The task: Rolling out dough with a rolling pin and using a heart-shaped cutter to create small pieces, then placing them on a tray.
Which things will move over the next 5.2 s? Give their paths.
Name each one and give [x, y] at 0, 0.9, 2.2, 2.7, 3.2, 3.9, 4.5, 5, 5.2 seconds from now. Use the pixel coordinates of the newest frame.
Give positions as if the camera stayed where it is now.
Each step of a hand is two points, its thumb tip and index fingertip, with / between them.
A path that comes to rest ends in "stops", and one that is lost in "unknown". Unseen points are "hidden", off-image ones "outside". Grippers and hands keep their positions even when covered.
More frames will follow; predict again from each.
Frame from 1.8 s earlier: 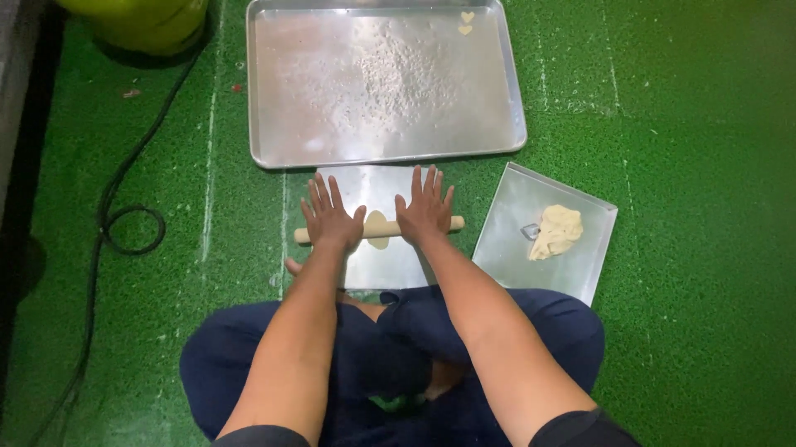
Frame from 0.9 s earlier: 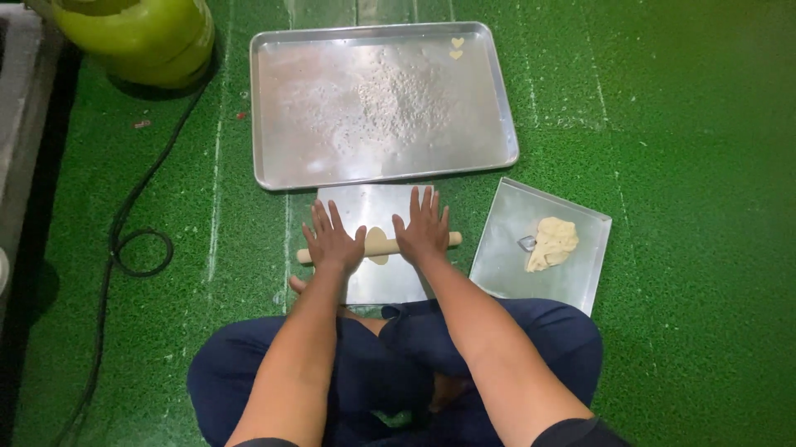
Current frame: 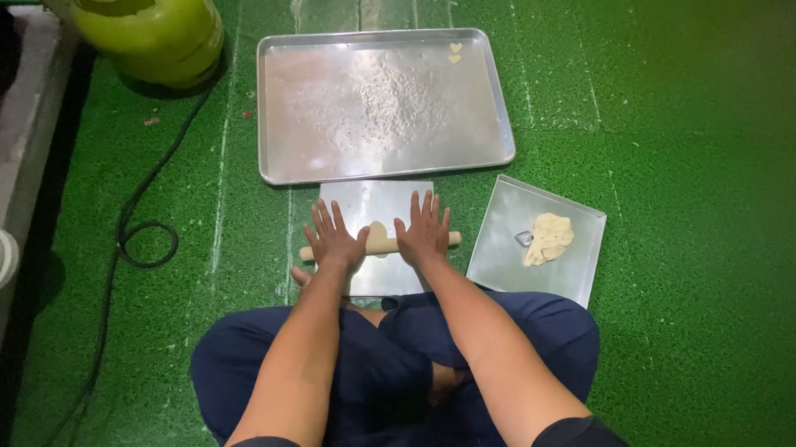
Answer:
wooden rolling pin: [379, 246] [380, 250] [381, 246] [380, 253] [380, 252] [381, 242] [383, 241] [396, 196] [456, 153]
left hand: [367, 225]/[333, 205] [362, 206]/[327, 187] [367, 223]/[331, 205] [360, 206]/[330, 186] [360, 207]/[331, 191] [372, 218]/[334, 199] [372, 219]/[337, 201] [410, 250]/[378, 223] [409, 257]/[383, 230]
right hand: [396, 219]/[416, 195] [393, 198]/[414, 177] [396, 219]/[415, 196] [394, 203]/[416, 181] [396, 204]/[416, 184] [440, 155]/[471, 120] [415, 247]/[409, 231] [436, 231]/[437, 213] [470, 205]/[470, 197]

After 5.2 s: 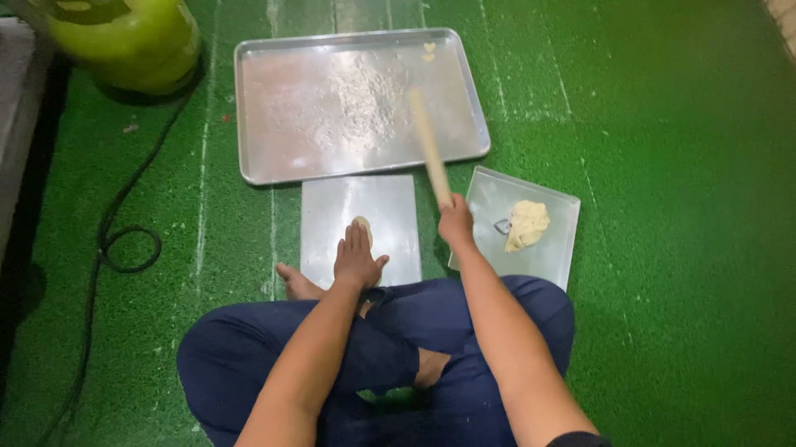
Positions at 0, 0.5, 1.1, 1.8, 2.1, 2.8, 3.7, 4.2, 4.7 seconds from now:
wooden rolling pin: [432, 154] [555, 151] [575, 203] [569, 212] [570, 220] stops
metal heart-shaped cutter: [502, 227] [502, 227] [502, 227] [502, 227] [502, 227] hidden [435, 193] [377, 227] [365, 232]
left hand: [388, 254]/[362, 229] [393, 254]/[368, 228] [395, 258]/[369, 230] [395, 255]/[370, 229] [396, 255]/[370, 229] [395, 255]/[368, 229] [387, 255]/[363, 231] [308, 241]/[280, 219] [311, 223]/[288, 200]
right hand: [446, 203]/[446, 195] [536, 186]/[536, 191] [569, 229]/[573, 230] [553, 210]/[572, 199] [500, 206]/[509, 196] [501, 225]/[504, 226] [442, 199]/[432, 178] [377, 240]/[376, 218] [365, 242]/[368, 225]

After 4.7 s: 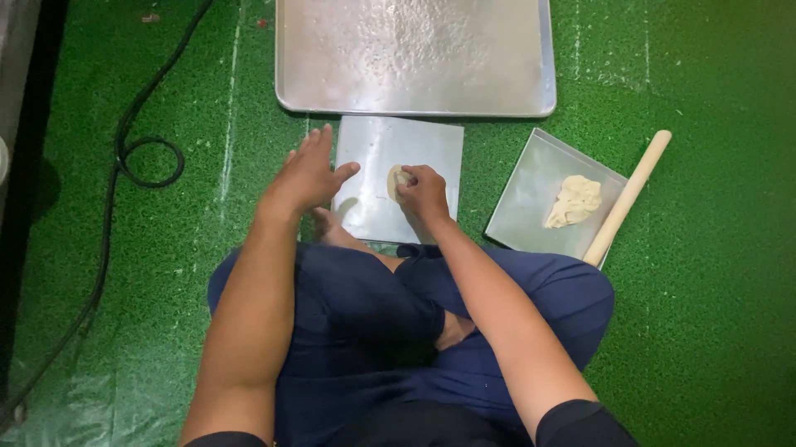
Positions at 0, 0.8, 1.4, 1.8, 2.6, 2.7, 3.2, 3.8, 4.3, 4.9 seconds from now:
metal heart-shaped cutter: [404, 178] [407, 179] [407, 178] [403, 179] [401, 181] [402, 181] [403, 182] [406, 180] [407, 182] [456, 171]
left hand: [353, 164]/[325, 129] [355, 168]/[329, 132] [357, 168]/[332, 132] [360, 169]/[334, 132] [360, 169]/[334, 133] [361, 169]/[334, 132] [360, 172]/[332, 135] [366, 208]/[367, 171] stops
right hand: [400, 188]/[405, 169] [399, 187]/[405, 170] [400, 187]/[405, 173] [400, 186]/[404, 177] [398, 184]/[403, 181] [397, 183]/[404, 179] [396, 185]/[403, 182] [401, 185]/[405, 182] [403, 185]/[408, 182] [456, 155]/[461, 151]

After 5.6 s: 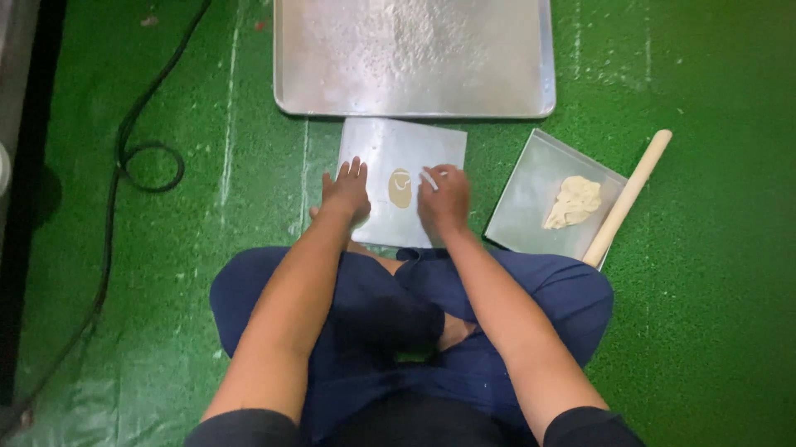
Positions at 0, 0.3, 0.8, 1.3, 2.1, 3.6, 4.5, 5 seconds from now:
right hand: [422, 179]/[424, 172] [405, 181]/[411, 179] [409, 179]/[413, 176] [410, 178]/[411, 175] [412, 174]/[409, 171] [406, 181]/[410, 181] [405, 178]/[408, 177] [406, 173]/[410, 171]

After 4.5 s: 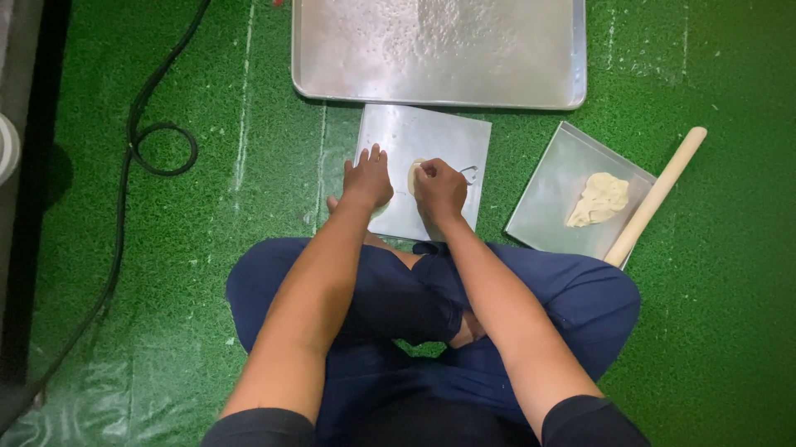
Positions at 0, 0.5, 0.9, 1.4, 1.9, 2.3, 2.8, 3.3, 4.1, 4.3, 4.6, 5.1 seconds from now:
small dough heart: [419, 169] [421, 168] [421, 163] [426, 158] [423, 157] [428, 156] [427, 160] [429, 155] [426, 156] [426, 155] [437, 141] [535, 45]
left hand: [378, 182]/[381, 154] [379, 182]/[382, 154] [415, 148]/[412, 151] [422, 163]/[416, 156] [425, 164]/[419, 156] [426, 161]/[421, 151] [423, 156]/[425, 139] [424, 160]/[424, 135] [422, 158]/[422, 135] [422, 157]/[423, 134] [420, 150]/[417, 125] [405, 140]/[395, 138]
right hand: [421, 171]/[424, 170] [422, 165]/[426, 163] [430, 154]/[427, 155] [437, 155]/[433, 147] [420, 163]/[430, 150] [423, 166]/[433, 152] [427, 168]/[430, 157] [441, 156]/[433, 151] [429, 161]/[430, 156] [428, 157]/[427, 157] [439, 143]/[439, 143] [543, 45]/[535, 50]

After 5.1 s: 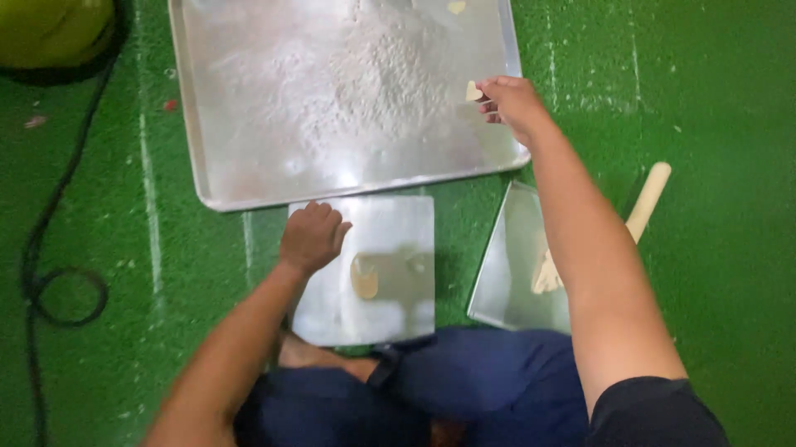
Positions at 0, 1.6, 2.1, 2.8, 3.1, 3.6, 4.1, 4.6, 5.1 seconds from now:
metal heart-shaped cutter: [417, 263] [417, 263] [417, 263] [417, 263] [417, 249] [376, 280] [372, 286] [372, 281] [374, 278]
small dough heart: [474, 91] outside outside hidden hidden hidden hidden hidden hidden
left hand: [347, 221]/[335, 221] [345, 192]/[329, 195] [345, 204]/[330, 207] [338, 253]/[329, 240] [345, 277]/[331, 254] [347, 281]/[341, 255] [352, 278]/[353, 262] stops

